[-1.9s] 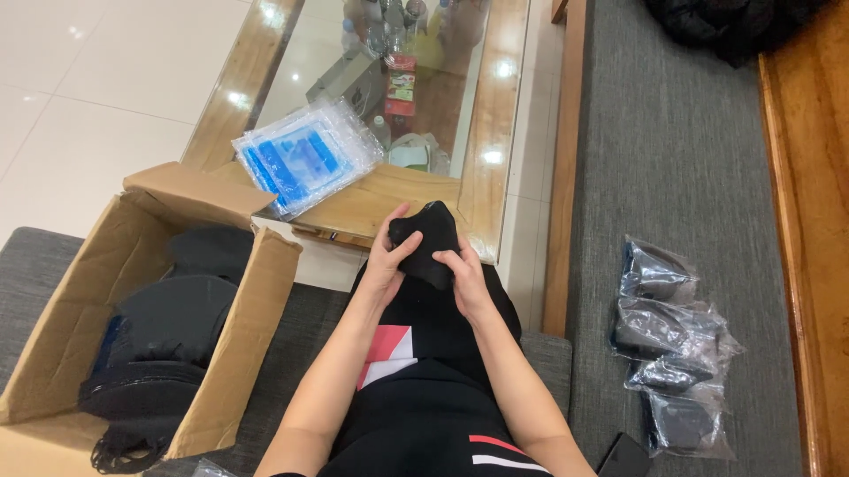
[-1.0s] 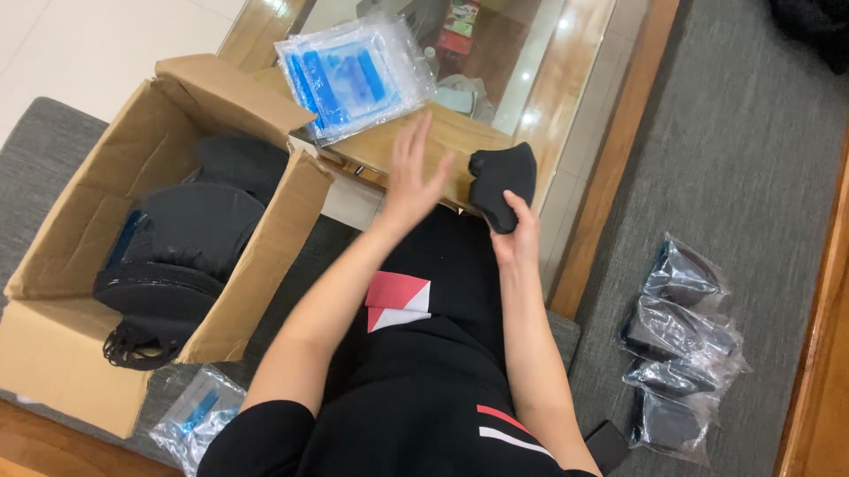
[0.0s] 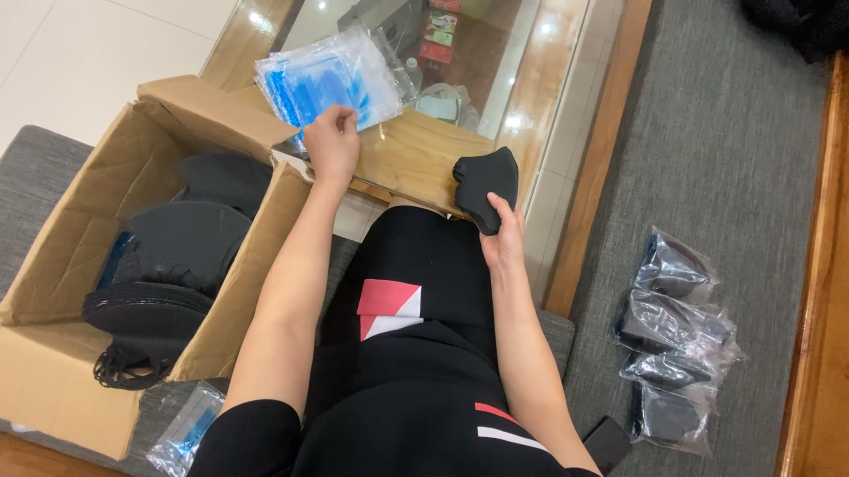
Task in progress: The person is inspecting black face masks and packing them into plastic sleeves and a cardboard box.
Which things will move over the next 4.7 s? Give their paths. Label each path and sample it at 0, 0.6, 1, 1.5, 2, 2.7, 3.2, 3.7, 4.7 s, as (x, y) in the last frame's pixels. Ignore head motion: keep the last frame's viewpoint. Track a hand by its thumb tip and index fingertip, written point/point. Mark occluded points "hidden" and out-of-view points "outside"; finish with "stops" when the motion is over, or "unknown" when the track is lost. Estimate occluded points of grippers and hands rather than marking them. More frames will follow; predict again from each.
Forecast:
folded bundle of black masks: (486, 184) (485, 184) (485, 185) (482, 184) (424, 180) (391, 165) (485, 170) (503, 188) (495, 194)
clear plastic sleeve with blue print: (332, 90) (332, 87) (334, 87) (333, 90) (335, 83) (279, 3) (419, 81) (443, 137) (459, 144)
left hand: (352, 115)/(354, 114) (344, 117)/(332, 94) (353, 131)/(364, 117) (363, 132)/(401, 77) (362, 121)/(359, 113) (262, 33)/(275, 0) (407, 134)/(421, 121) (462, 188)/(457, 179) (448, 194)/(465, 171)
right hand: (490, 189)/(499, 191) (489, 189)/(498, 192) (488, 191)/(498, 187) (489, 192)/(496, 183) (432, 192)/(436, 150) (399, 163)/(406, 117) (492, 180)/(501, 169) (508, 195)/(522, 181) (503, 198)/(510, 189)

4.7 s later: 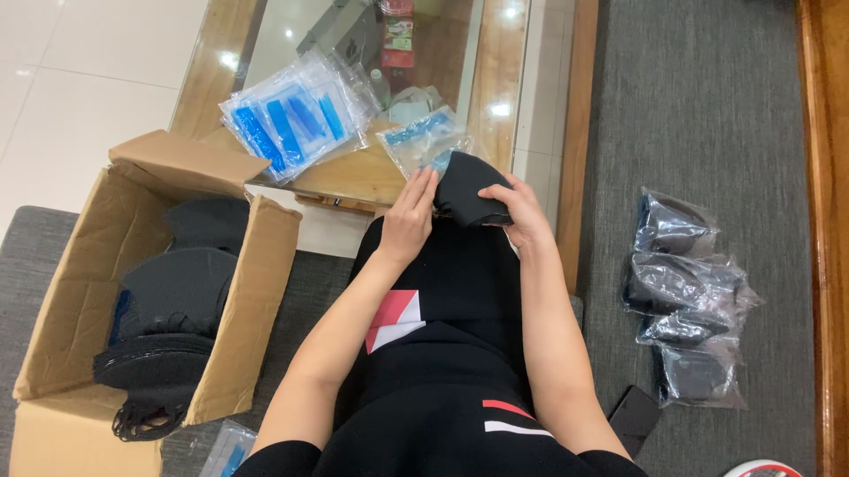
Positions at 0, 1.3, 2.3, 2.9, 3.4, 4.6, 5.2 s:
folded bundle of black masks: (471, 189) (455, 204) (430, 229) (422, 206) (471, 179) (625, 300) (662, 306)
clear plastic sleeve with blue print: (424, 148) (429, 187) (438, 233) (428, 206) (468, 179) (627, 303) (664, 308)
left hand: (427, 198)/(438, 173) (429, 199)/(418, 184) (425, 227)/(426, 207) (413, 208)/(406, 179) (446, 239)/(452, 204) outside outside
right hand: (479, 192)/(484, 182) (457, 201)/(468, 181) (444, 231)/(446, 195) (430, 223)/(449, 198) (474, 196)/(489, 174) (633, 308)/(661, 321) (673, 318)/(699, 332)

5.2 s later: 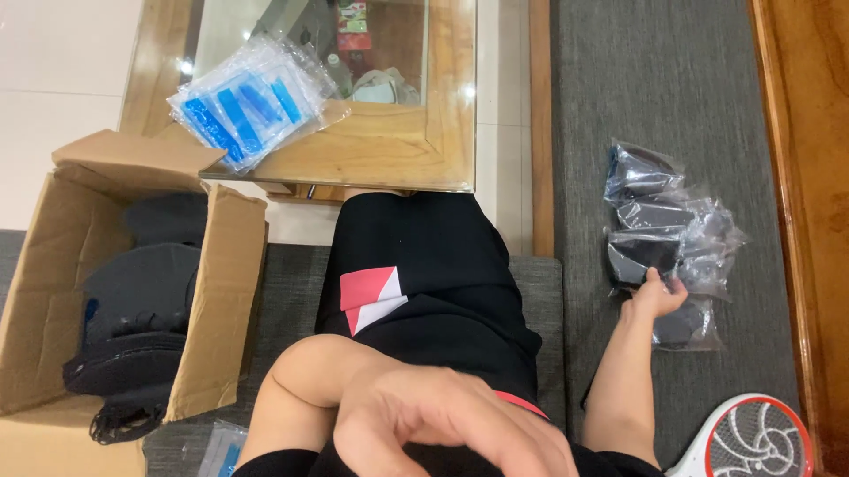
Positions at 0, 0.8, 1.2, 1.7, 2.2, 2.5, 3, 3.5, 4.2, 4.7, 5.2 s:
stack of black masks with ear loops: (123, 368) (123, 368) (123, 368) (126, 357) (122, 368) (16, 382) (382, 154) (411, 145) (415, 130) (379, 176) (372, 176)
left hand: outside (87, 317)/(25, 300) (85, 302)/(56, 283) (119, 375)/(90, 331) (116, 390)/(97, 370) (29, 397)/outside (372, 172)/(377, 128) (412, 155)/(420, 111) (424, 198)/(408, 178) (398, 189)/(389, 171) (398, 186)/(384, 172)
right hand: (654, 267)/(680, 278) (521, 205)/(518, 198) (443, 221)/(437, 219) (441, 222)/(433, 219) (443, 221)/(435, 220) (446, 221)/(438, 221) (397, 178)/(408, 113) (428, 162)/(428, 138) (420, 147)/(435, 129) (396, 183)/(417, 153) (396, 188)/(412, 152)

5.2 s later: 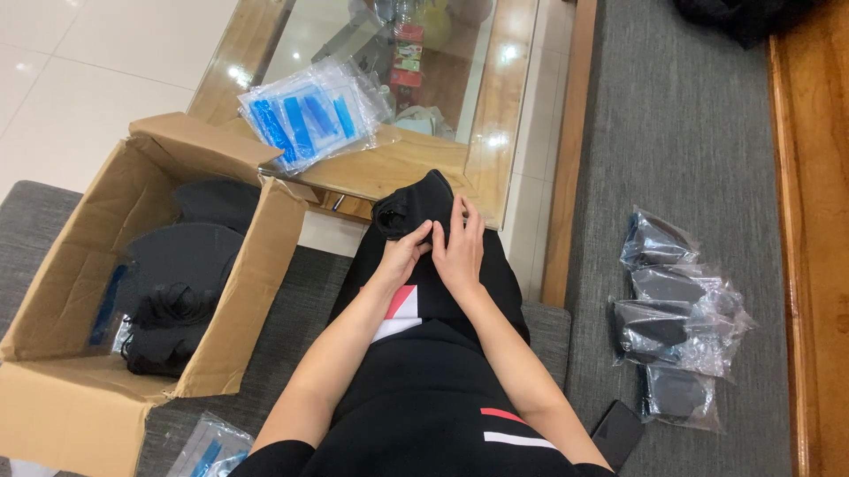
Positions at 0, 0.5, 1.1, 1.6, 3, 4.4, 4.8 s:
black face mask: hidden hidden hidden (431, 193) (473, 176) stops
right hand: (436, 223)/(457, 193) (441, 219)/(437, 208) (443, 218)/(434, 200) (438, 221)/(440, 208) (474, 200)/(483, 190) (438, 216)/(439, 209) (440, 214)/(447, 194)

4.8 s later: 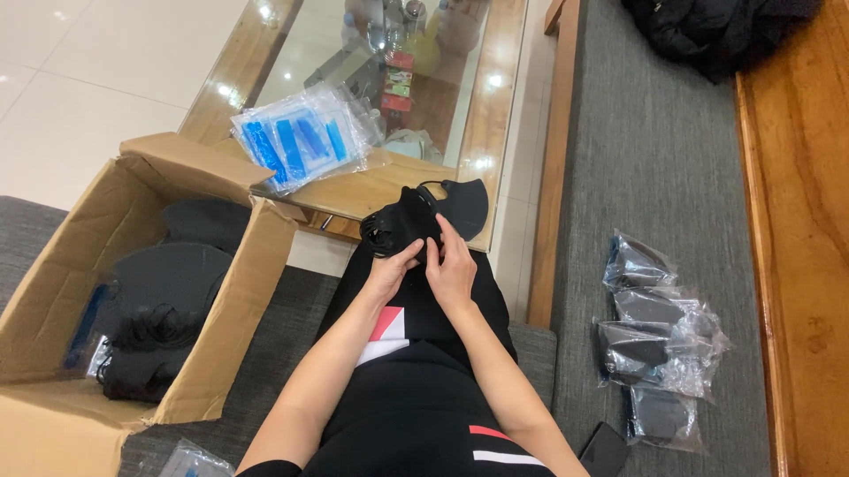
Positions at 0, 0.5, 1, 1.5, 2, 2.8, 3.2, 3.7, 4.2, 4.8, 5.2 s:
black face mask: hidden hidden hidden (413, 207) (463, 201) (462, 202) (464, 204) (464, 204) (464, 204) (464, 204) hidden
black face mask: hidden hidden hidden hidden hidden hidden hidden hidden (425, 214) (423, 210) (464, 196)
left hand: (424, 242)/(409, 222) (425, 242)/(413, 223) (421, 244)/(416, 230) (419, 238)/(409, 219) (407, 235)/(398, 217) (415, 241)/(399, 220) (421, 241)/(406, 218) (422, 244)/(408, 225) (424, 243)/(407, 225) (426, 248)/(410, 230) (406, 242)/(397, 224)
right hand: (431, 237)/(438, 218) (429, 239)/(440, 212) (423, 241)/(437, 233) (436, 233)/(431, 228) (476, 219)/(484, 217) (469, 224)/(480, 214) (423, 238)/(442, 209) (426, 241)/(441, 209) (429, 243)/(429, 235) (436, 237)/(432, 231) (474, 218)/(474, 217)

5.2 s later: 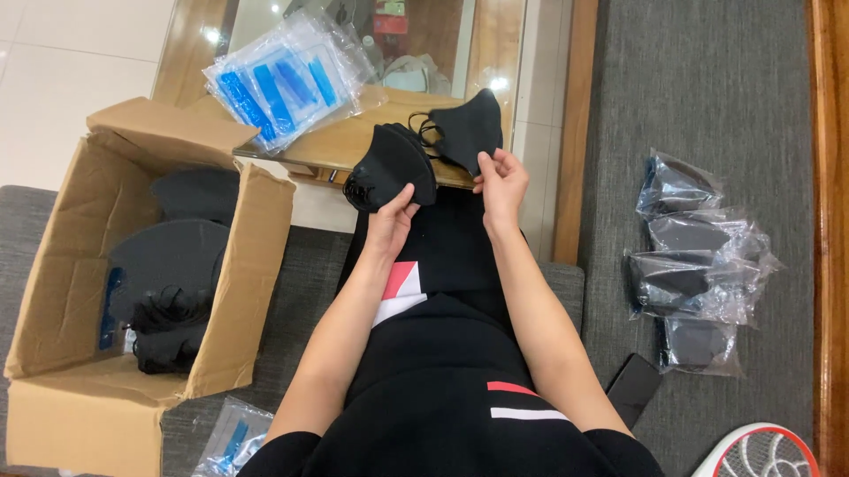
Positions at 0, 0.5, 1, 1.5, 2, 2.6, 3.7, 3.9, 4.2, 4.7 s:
right hand: (483, 155)/(484, 154) (486, 159)/(502, 149) (476, 159)/(491, 144) (430, 183)/(444, 152) (427, 163)/(434, 133) (424, 177)/(425, 167) (483, 160)/(486, 157) (482, 160)/(490, 155) (481, 161)/(498, 148) (479, 163)/(492, 147)

